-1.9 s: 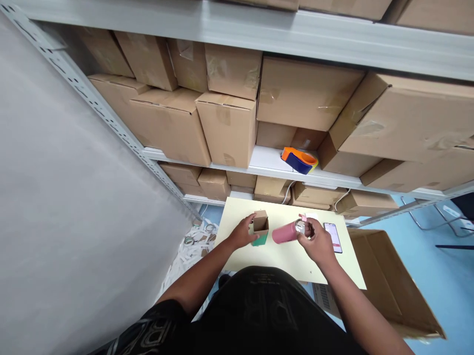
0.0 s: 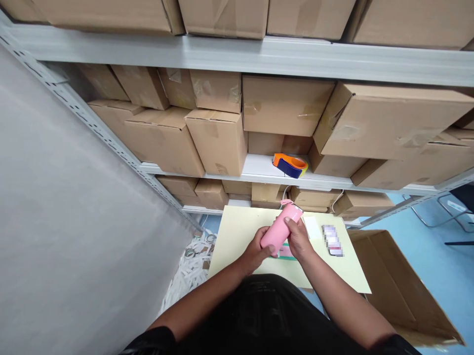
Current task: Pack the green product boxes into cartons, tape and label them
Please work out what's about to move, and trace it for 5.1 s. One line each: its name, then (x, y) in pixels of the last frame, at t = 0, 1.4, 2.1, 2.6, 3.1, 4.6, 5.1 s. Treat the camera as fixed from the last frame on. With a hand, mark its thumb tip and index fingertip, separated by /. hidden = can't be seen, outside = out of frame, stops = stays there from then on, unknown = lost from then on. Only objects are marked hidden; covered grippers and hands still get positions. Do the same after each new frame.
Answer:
pink bottle with silver lid: (281, 229) (277, 230) (274, 231) (287, 233) (293, 236) (287, 246) (281, 252)
left hand: (274, 244)/(273, 231) (278, 254)/(268, 232) (264, 236)/(276, 233) (276, 235)/(292, 237) (283, 230)/(294, 243) unknown
right hand: (286, 217)/(285, 214) (282, 220)/(287, 219) (306, 212)/(288, 211) (309, 209)/(295, 202) (313, 216)/(300, 211) (279, 254)/(287, 237) (281, 257)/(288, 249)

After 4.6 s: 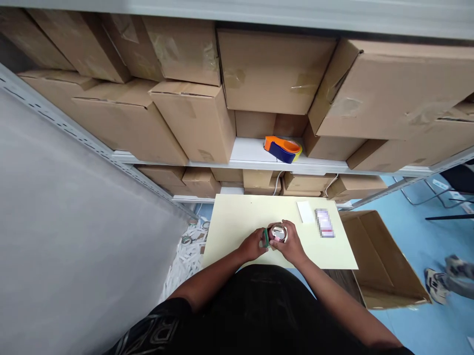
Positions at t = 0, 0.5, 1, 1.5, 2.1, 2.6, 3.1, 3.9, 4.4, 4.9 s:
pink bottle with silver lid: (278, 234) (273, 239) (270, 238) hidden hidden hidden hidden hidden hidden hidden
green product box: hidden (270, 242) (267, 242) (269, 236) (270, 235) (270, 237) (257, 227) (238, 206) stops
right hand: (270, 243)/(279, 225) (273, 244)/(280, 236) (271, 244)/(275, 230) (273, 241)/(274, 232) (276, 235)/(275, 235) (279, 239)/(275, 230) (260, 226)/(259, 218) (277, 171)/(280, 162) (284, 149)/(290, 141) (283, 153)/(290, 143)

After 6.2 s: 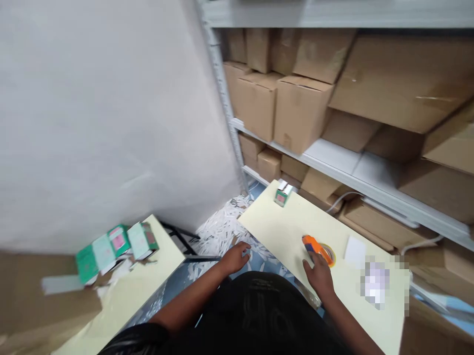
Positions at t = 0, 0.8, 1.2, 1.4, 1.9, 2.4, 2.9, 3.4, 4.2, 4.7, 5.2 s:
brown carton with white labels: hidden outside outside outside outside hidden outside (184, 319) (260, 219) (275, 215) (268, 216)
left hand: (248, 256)/(251, 249) (143, 331)/(148, 317) outside/(79, 353) outside outside unknown
right hand: (305, 259)/(307, 252) (196, 279)/(205, 272) (158, 287)/(169, 282) (126, 299)/(138, 292) (97, 343)/(117, 331) outside (101, 331)/(126, 293) unknown

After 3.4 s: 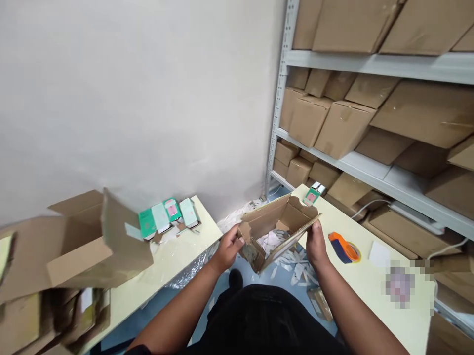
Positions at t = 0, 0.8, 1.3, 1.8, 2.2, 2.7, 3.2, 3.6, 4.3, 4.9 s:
orange and blue tape dispenser: (344, 248) (344, 248) (344, 248) (344, 248) (344, 248) (341, 245) (318, 215) (309, 211) (316, 217) (316, 216)
brown carton with white labels: (278, 232) (306, 198) (316, 199) (311, 199) (309, 205) (311, 209) (306, 200) (300, 198) (303, 213) (309, 205)
left hand: (244, 237)/(249, 224) (294, 195)/(295, 189) (297, 196)/(302, 194) (297, 199)/(300, 198) (298, 203)/(300, 206) (298, 209)/(301, 210) (304, 195)/(306, 203) (302, 199)/(299, 204) (290, 206)/(291, 209) (302, 218)/(308, 203)

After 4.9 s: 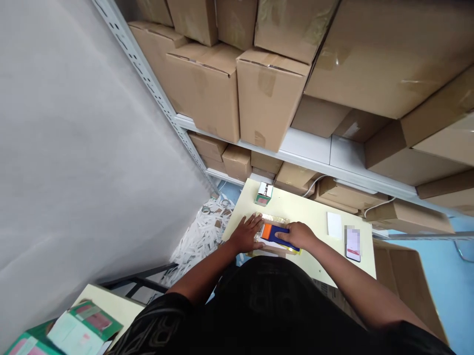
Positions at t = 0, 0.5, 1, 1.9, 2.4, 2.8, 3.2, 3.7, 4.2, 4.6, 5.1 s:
orange and blue tape dispenser: (279, 236) (304, 245) (310, 251) (310, 250) (301, 240) (294, 237) (295, 241) (315, 247) (311, 243) (308, 239) (312, 233)
brown carton with white labels: (268, 238) (272, 237) (274, 234) (277, 231) (272, 231) (275, 235) (274, 237) (276, 235) (278, 235) (279, 235) (272, 241)
left hand: (265, 248)/(265, 222) (265, 246)/(265, 220) (303, 258)/(314, 237) (313, 263)/(317, 230) (302, 254)/(303, 223) (286, 243)/(284, 219) (283, 242)/(282, 219) (284, 243)/(282, 218) (284, 242)/(283, 217) (269, 225)/(267, 210) (255, 230)/(254, 226)
right hand: (276, 235)/(282, 232) (303, 243)/(313, 249) (304, 237)/(307, 242) (301, 238)/(300, 237) (308, 258)/(302, 231) (311, 250)/(305, 232) (295, 241)/(303, 244) (310, 245)/(322, 250) (307, 239)/(318, 244) (314, 240)/(315, 247) (303, 239)/(294, 241)

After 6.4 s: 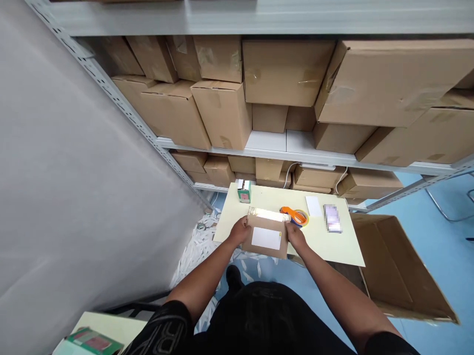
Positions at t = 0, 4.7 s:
brown carton with white labels: (266, 234) outside
right hand: (289, 221)/(284, 226) outside

